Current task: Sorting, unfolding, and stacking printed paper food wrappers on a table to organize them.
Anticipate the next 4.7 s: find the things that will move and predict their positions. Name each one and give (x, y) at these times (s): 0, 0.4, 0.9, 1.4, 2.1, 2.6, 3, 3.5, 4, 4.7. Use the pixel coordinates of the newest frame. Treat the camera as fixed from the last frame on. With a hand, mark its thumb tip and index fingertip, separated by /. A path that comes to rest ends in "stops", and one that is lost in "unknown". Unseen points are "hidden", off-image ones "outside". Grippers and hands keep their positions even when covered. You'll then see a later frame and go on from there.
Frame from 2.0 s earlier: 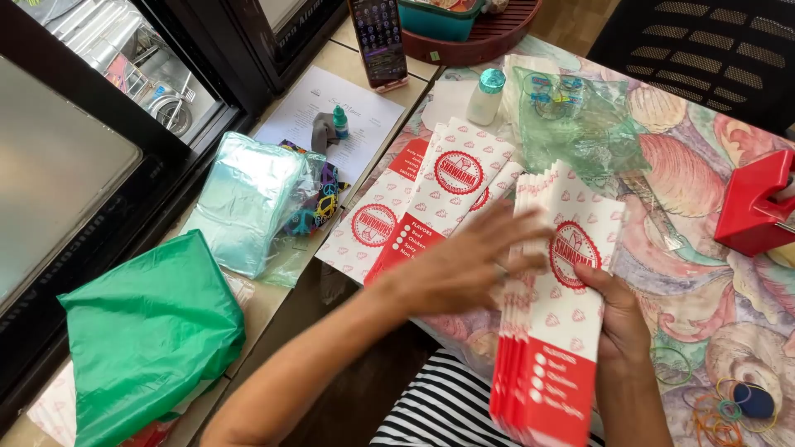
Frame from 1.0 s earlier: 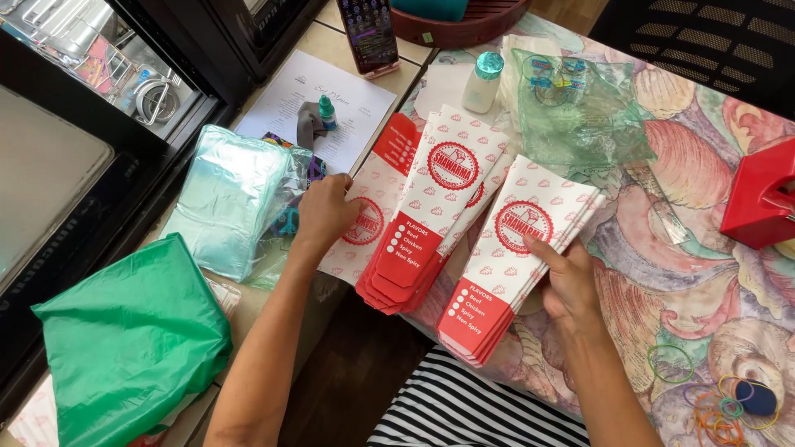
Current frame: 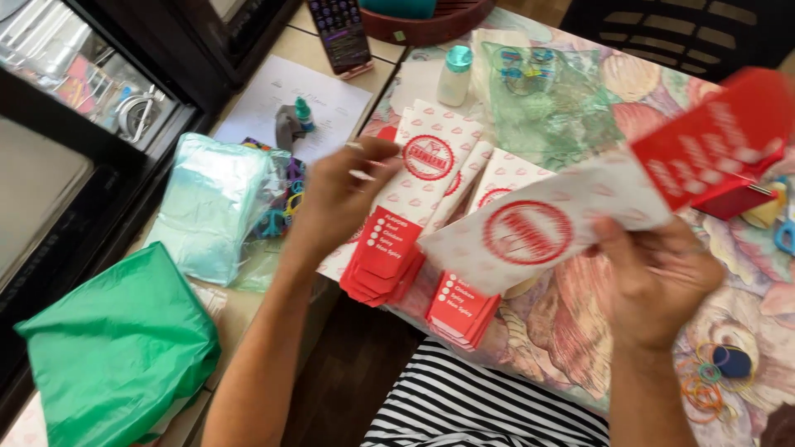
single shawarma wrapper: (596, 199) (627, 355) (610, 335) (612, 329) (704, 348) (645, 331) (639, 324) (637, 334) (651, 342) (640, 331)
thin bunch of nested shawarma wrappers: (340, 258) (385, 204) (363, 182) (300, 194) (654, 366) (657, 311) (573, 297) (537, 294) (527, 273) (623, 341)
left hand: (401, 171)/(403, 159) (380, 214)/(358, 188) (353, 181)/(329, 165) (290, 180)/(277, 157) (619, 414)/(589, 312) (555, 301)/(539, 276) (496, 300)/(464, 257) (470, 297)/(440, 246) (463, 290)/(430, 239) (588, 347)/(575, 316)
right hand: (601, 220)/(624, 213) (661, 379)/(643, 378) (603, 368)/(638, 332) (603, 356)/(626, 350) (631, 380)/(642, 362) (615, 353)/(647, 354) (593, 345)/(641, 322) (621, 312)/(623, 315) (647, 319)/(635, 305) (694, 357)/(681, 315)

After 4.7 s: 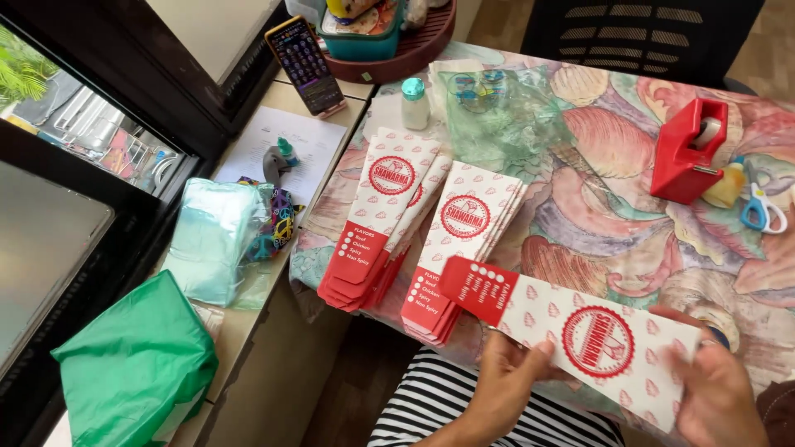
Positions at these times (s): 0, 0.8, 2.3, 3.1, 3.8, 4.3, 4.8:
single shawarma wrapper: (606, 328) (594, 313) stops
thin bunch of nested shawarma wrappers: (569, 333) (600, 367) (558, 367) (548, 388) (599, 369) (597, 346) outside
left hand: (548, 345)/(539, 318) (548, 389)/(580, 320) (536, 399)/(555, 326) (527, 431)/(544, 343) (576, 380)/(565, 375) (581, 334)/(576, 326) (574, 260)/(566, 257)
right hand: (666, 351)/(653, 311) (709, 362)/(710, 317) (708, 387)/(682, 370) (655, 400)/(659, 378) (706, 398)/(715, 380) (647, 365)/(660, 352) outside

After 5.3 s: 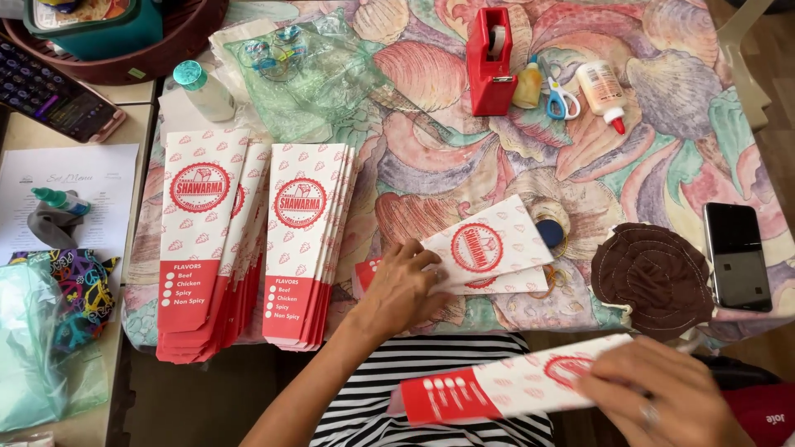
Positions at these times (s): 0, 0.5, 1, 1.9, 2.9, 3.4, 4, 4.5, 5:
thin bunch of nested shawarma wrappers: (515, 382) (455, 327) (451, 321) (499, 255) (460, 272) (561, 388) (451, 260) (443, 266) (447, 271)
folded shawarma wrappers: hidden hidden hidden (283, 265) (276, 263) (276, 263) (276, 263) (292, 254) (384, 264)
single shawarma wrapper: hidden hidden hidden hidden hidden (464, 250) (469, 227) (469, 227) hidden
left hand: (456, 298)/(444, 276) (436, 361)/(460, 298) (403, 371)/(423, 286) (341, 306)/(296, 227) (439, 268)/(426, 267) (415, 227)/(414, 234) (404, 309)/(385, 321) (300, 271)/(282, 255) (380, 278)/(376, 272)
right hand: (586, 393)/(587, 390) (493, 300)/(488, 274) (535, 291)/(537, 268) (604, 258)/(617, 237) (471, 268)/(473, 264) (604, 438)/(587, 408) (470, 284)/(454, 279) (456, 302)/(454, 296) (446, 293)/(440, 282)

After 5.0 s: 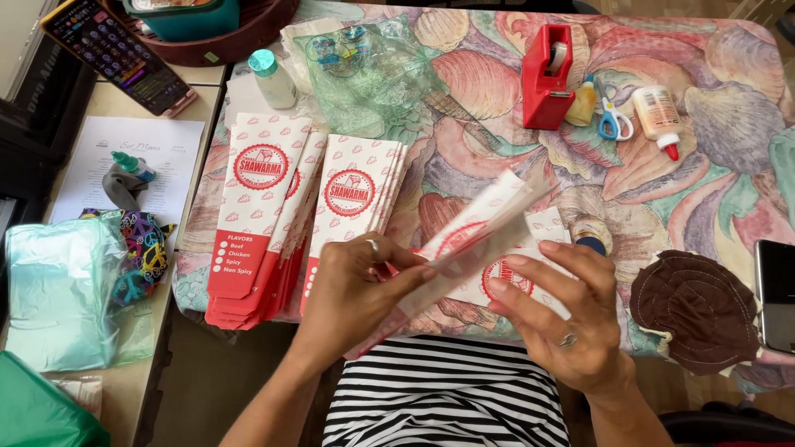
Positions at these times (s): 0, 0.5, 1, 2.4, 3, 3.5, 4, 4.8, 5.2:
folded shawarma wrappers: (441, 258) (500, 331) (537, 424) (527, 379) (520, 377) (500, 340) (525, 356) (532, 273) (492, 269)
single shawarma wrapper: hidden hidden hidden hidden hidden hidden (494, 264) (495, 235) (495, 235)
left hand: (430, 273)/(425, 267) (467, 249)/(457, 251) (498, 274)/(485, 276) (467, 237)/(459, 237) (500, 303)/(485, 297) (486, 334)/(481, 327) (468, 241)/(457, 244) (390, 236)/(387, 226) (373, 254)/(331, 229)
right hand: (495, 295)/(493, 283) (539, 339)/(529, 347) (569, 417)/(578, 424) (542, 416)/(530, 390) (550, 354)/(562, 364) (514, 335)/(518, 319) (525, 385)/(529, 376) (581, 291)/(528, 272) (487, 308)/(474, 282)

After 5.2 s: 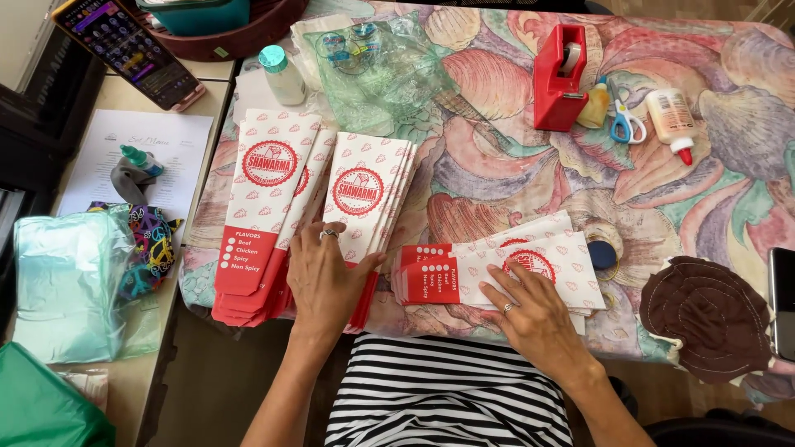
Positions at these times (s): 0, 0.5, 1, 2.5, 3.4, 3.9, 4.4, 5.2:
thin bunch of nested shawarma wrappers: (348, 223) (354, 222) (452, 240) (518, 359) (525, 385) (560, 390) (518, 352) (507, 358)
left hand: (381, 255)/(339, 229) (354, 250)/(341, 247) (421, 289)/(411, 286) (516, 351)/(500, 330) (477, 250)/(474, 251) (494, 315)/(474, 290) (507, 352)/(495, 352) (498, 346)/(491, 337)
right hand: (495, 311)/(482, 285) (494, 312)/(494, 282) (538, 303)/(535, 284) (552, 358)/(555, 372) (533, 422)/(545, 416) (567, 395)/(557, 401) (535, 345)/(533, 345) (530, 342)/(536, 342)

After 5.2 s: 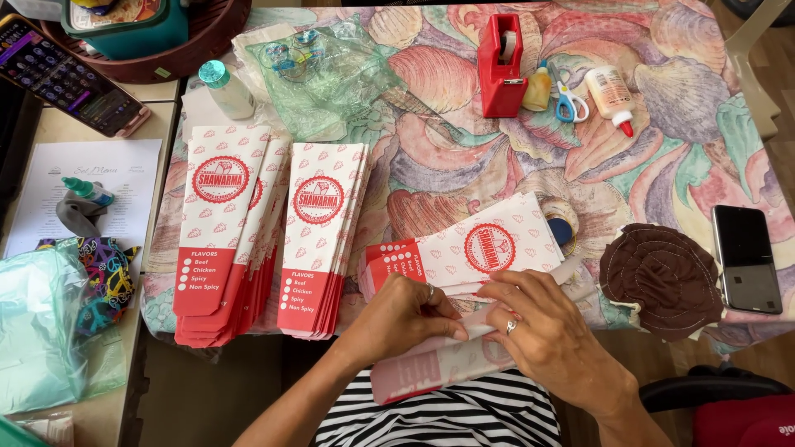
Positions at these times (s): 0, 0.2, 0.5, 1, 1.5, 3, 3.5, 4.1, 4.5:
thin bunch of nested shawarma wrappers: (472, 341) (477, 360) (529, 403) (479, 338) (469, 326) (474, 275) (490, 264) (432, 230) (469, 263)
single shawarma wrapper: hidden (465, 276) (461, 229) (455, 254) (455, 254) hidden hidden hidden hidden
single shawarma wrapper: hidden hidden hidden hidden hidden hidden (326, 271) (397, 240) (463, 264)
left hand: (464, 332)/(457, 324) (428, 259)/(423, 262) (418, 242)/(421, 254) (470, 349)/(458, 326) (458, 332)/(422, 330) (410, 271)/(392, 265) (250, 261)/(248, 253) (315, 271)/(318, 264) (386, 272)/(388, 245)
right hand: (490, 323)/(496, 322) (489, 372)/(485, 346) (517, 416)/(517, 415) (508, 326)/(503, 329) (483, 325)/(489, 309) (559, 259)/(591, 234) (579, 240)/(581, 228) (551, 254)/(558, 201) (546, 241)/(544, 227)

